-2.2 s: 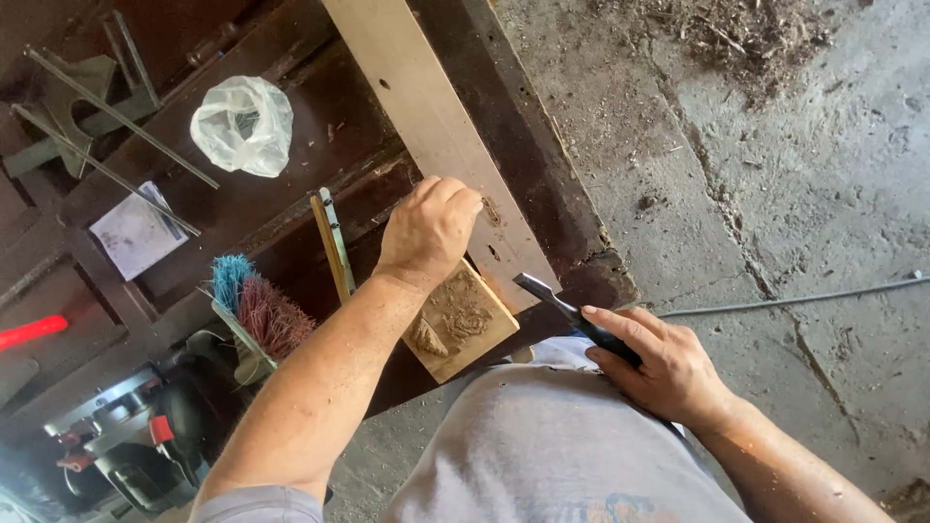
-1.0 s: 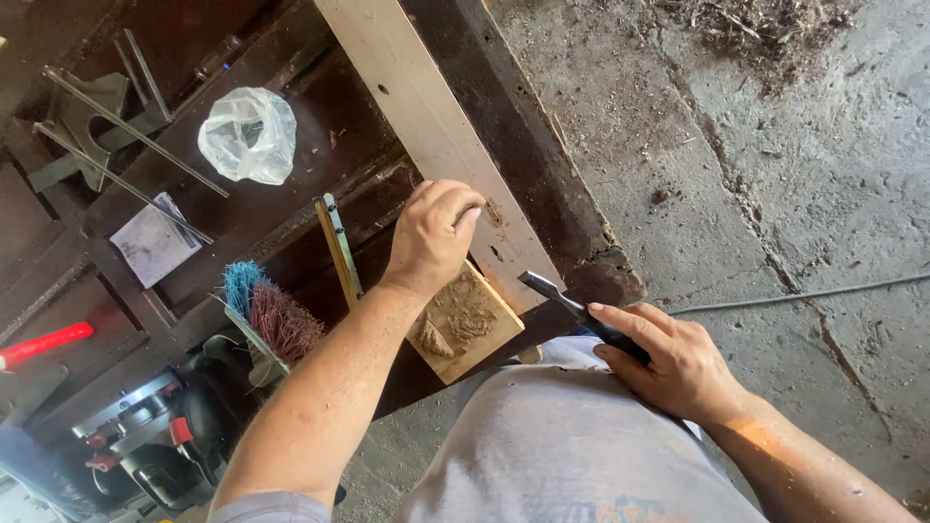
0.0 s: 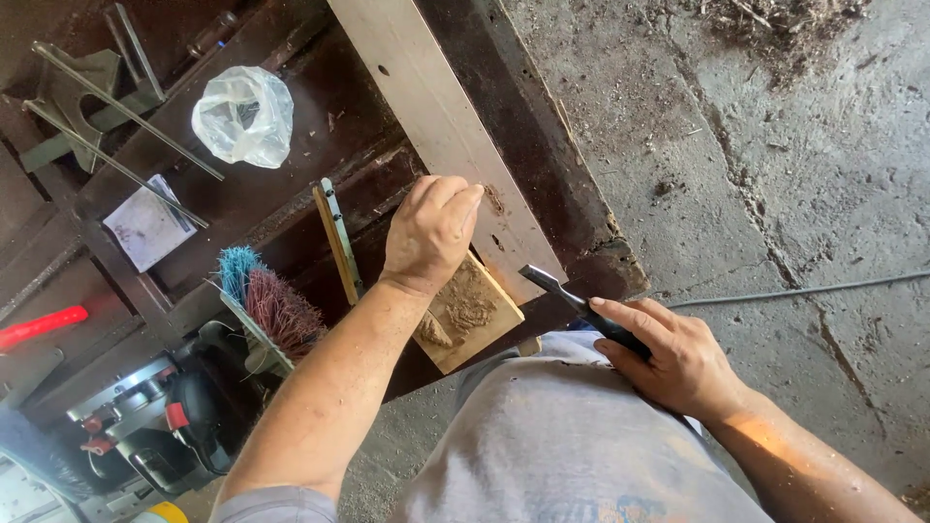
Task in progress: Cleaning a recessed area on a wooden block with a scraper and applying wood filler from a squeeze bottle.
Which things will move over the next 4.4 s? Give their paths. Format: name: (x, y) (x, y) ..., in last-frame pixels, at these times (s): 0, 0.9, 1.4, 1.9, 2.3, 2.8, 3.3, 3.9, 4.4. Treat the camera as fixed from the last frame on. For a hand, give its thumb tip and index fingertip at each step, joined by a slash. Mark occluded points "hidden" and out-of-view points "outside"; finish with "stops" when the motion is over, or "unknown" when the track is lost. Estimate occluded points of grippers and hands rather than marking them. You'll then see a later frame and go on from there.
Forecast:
black-handled chisel: (589, 311) (588, 313) (586, 308) (579, 305) (583, 300) (582, 301) (556, 283) (414, 360) (400, 370)
left hand: (475, 197)/(482, 194) (480, 204)/(483, 194) (484, 227)/(490, 221) (488, 225)/(488, 218) (492, 245)/(496, 225) (509, 267)/(493, 185) (495, 308)/(480, 257) (388, 336)/(414, 352) (378, 344)/(399, 372)
right hand: (607, 340)/(595, 301) (605, 342)/(593, 303) (601, 339)/(590, 294) (596, 335)/(583, 293) (598, 334)/(587, 291) (594, 332)/(586, 290) (559, 324)/(570, 266) (471, 292)/(478, 218) (470, 275)/(478, 199)

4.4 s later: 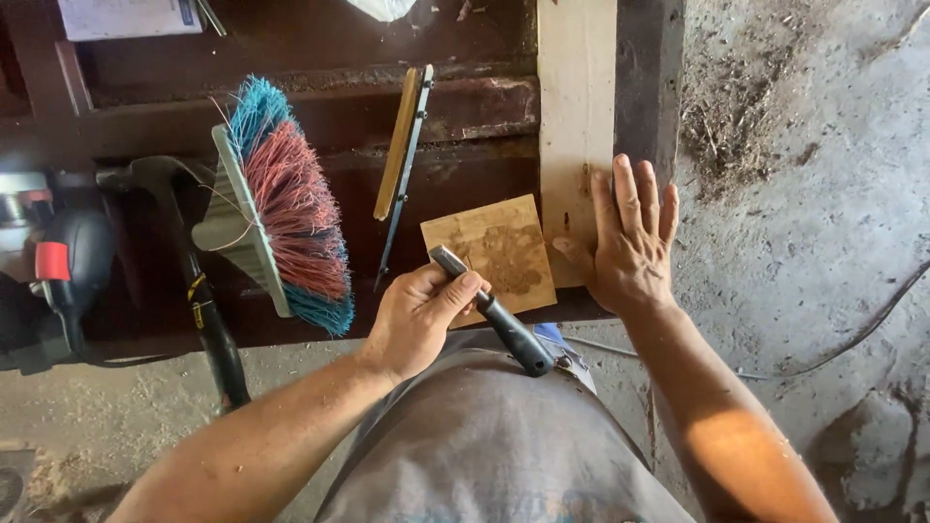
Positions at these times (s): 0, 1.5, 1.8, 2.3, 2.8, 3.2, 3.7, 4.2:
right hand: (554, 241)/(596, 173) (549, 237)/(595, 165) (545, 236)/(588, 167) (550, 248)/(594, 180) (548, 254)/(586, 187) (549, 255)/(580, 186) (548, 256)/(576, 185) (550, 253)/(601, 178)

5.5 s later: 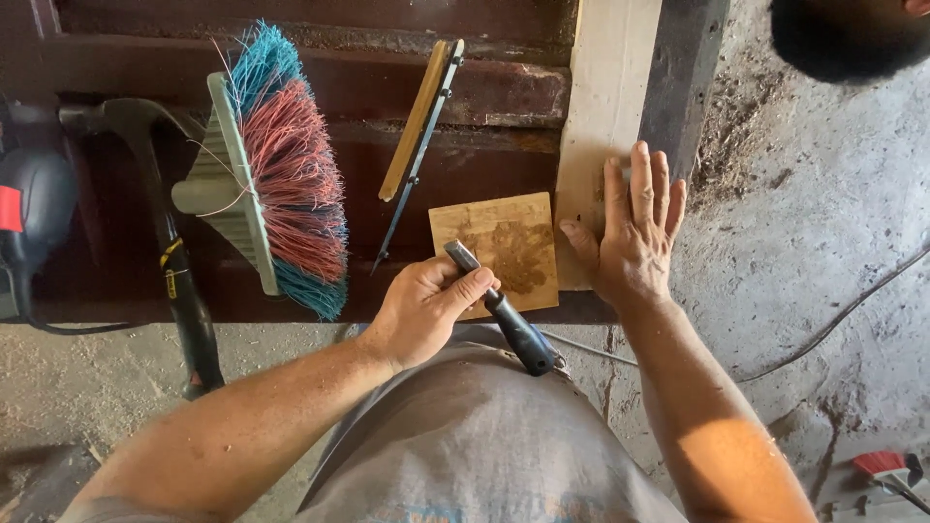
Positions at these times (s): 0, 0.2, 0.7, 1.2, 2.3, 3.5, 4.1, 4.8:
black-handled chisel: (500, 307) (502, 307) (532, 300) (584, 323) (615, 291) (520, 264) (532, 336) (486, 379)
square wooden board with filler: (494, 256) (494, 256) (494, 256) (494, 256) (494, 256) (482, 212) stops
left hand: (494, 269)/(480, 313) (492, 269)/(483, 311) (515, 274)/(503, 302) (572, 285)/(568, 291) (450, 253)/(448, 245) (434, 260)/(411, 208) (513, 308)/(530, 323) (461, 350)/(478, 346)
right hand: (559, 223)/(612, 161) (569, 218)/(619, 155) (579, 318)/(581, 266) (578, 353)/(581, 315) (607, 324)/(631, 288) (514, 299)/(534, 267) (606, 347)/(587, 304) (706, 167)/(641, 178)

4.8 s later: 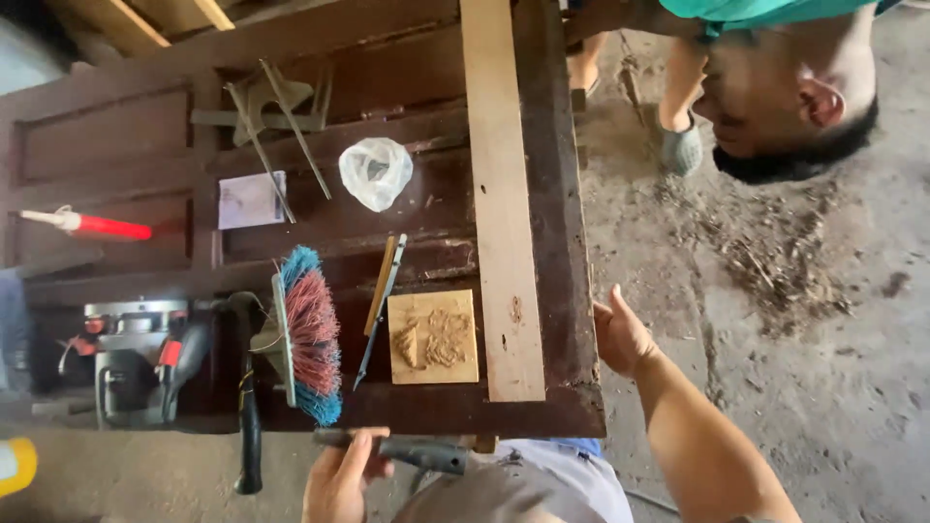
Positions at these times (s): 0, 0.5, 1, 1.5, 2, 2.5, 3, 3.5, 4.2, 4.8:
black-handled chisel: (389, 446) (405, 440) (304, 425) (205, 442) (241, 409) (248, 358) (241, 351) (249, 349) stops
left hand: (365, 419)/(391, 422) (350, 423)/(397, 430) (238, 399)/(258, 425) (144, 422)/(153, 441) (182, 400)/(194, 379) (215, 368)/(218, 348) (214, 370)/(217, 348) (221, 367)/(222, 346) stops
right hand: (618, 277)/(580, 293) (651, 271)/(631, 269) (629, 350)/(622, 364) (408, 378)/(406, 378) (386, 416)/(400, 413) (424, 410)/(426, 405) (470, 364)/(546, 342) (494, 376)/(547, 363) (505, 371)/(553, 365) (505, 372)/(554, 366)

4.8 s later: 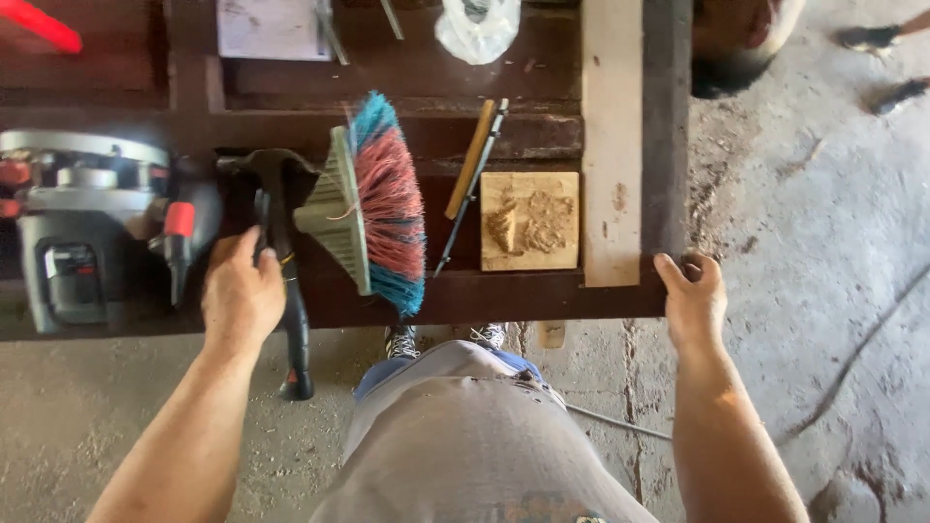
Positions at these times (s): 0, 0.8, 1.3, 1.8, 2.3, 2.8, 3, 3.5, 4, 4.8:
black-handled chisel: (260, 244) (273, 248) (252, 252) (254, 267) stops
red squeeze bottle with white nozzle: (35, 23) (35, 23) (35, 23) (31, 12) (35, 31) (158, 111) (365, 308) (477, 363) (462, 362) (421, 327)
left hand: (270, 254)/(259, 232) (256, 257)/(253, 238) (259, 269)/(242, 235) outside outside/(19, 6) (124, 74)/(111, 54) (420, 337)/(424, 316) (579, 399)/(572, 340) (533, 392)/(517, 366) (424, 369)/(408, 353)
right hand: (653, 257)/(686, 255) (672, 288)/(668, 266) unknown

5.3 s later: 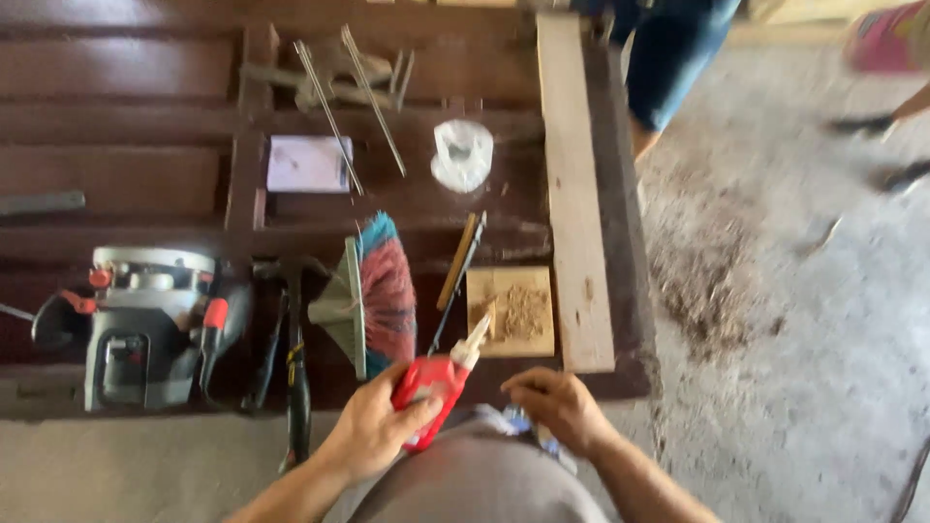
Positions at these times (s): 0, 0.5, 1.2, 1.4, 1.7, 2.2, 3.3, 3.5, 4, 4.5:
red squeeze bottle with white nozzle: (430, 395) (473, 396) (482, 385) (482, 386) (490, 382) (503, 388) (472, 323) (468, 324) (457, 330) (453, 342)
left hand: (439, 401)/(442, 384) (487, 403)/(479, 366) (508, 382)/(482, 354) (507, 379)/(480, 354) (523, 407)/(495, 332) (500, 374)/(539, 351) (491, 334)/(491, 316) (487, 338)/(485, 319) (475, 340)/(471, 317) (472, 349)/(464, 317)
right hand: (512, 391)/(504, 395) (512, 383)/(500, 401) (496, 368)/(501, 397) (495, 366)/(504, 397) (505, 362)/(509, 392) (527, 358)/(530, 400) (570, 366)/(561, 355) (571, 356)/(564, 348) (563, 287)/(552, 281) (557, 246)/(553, 245)

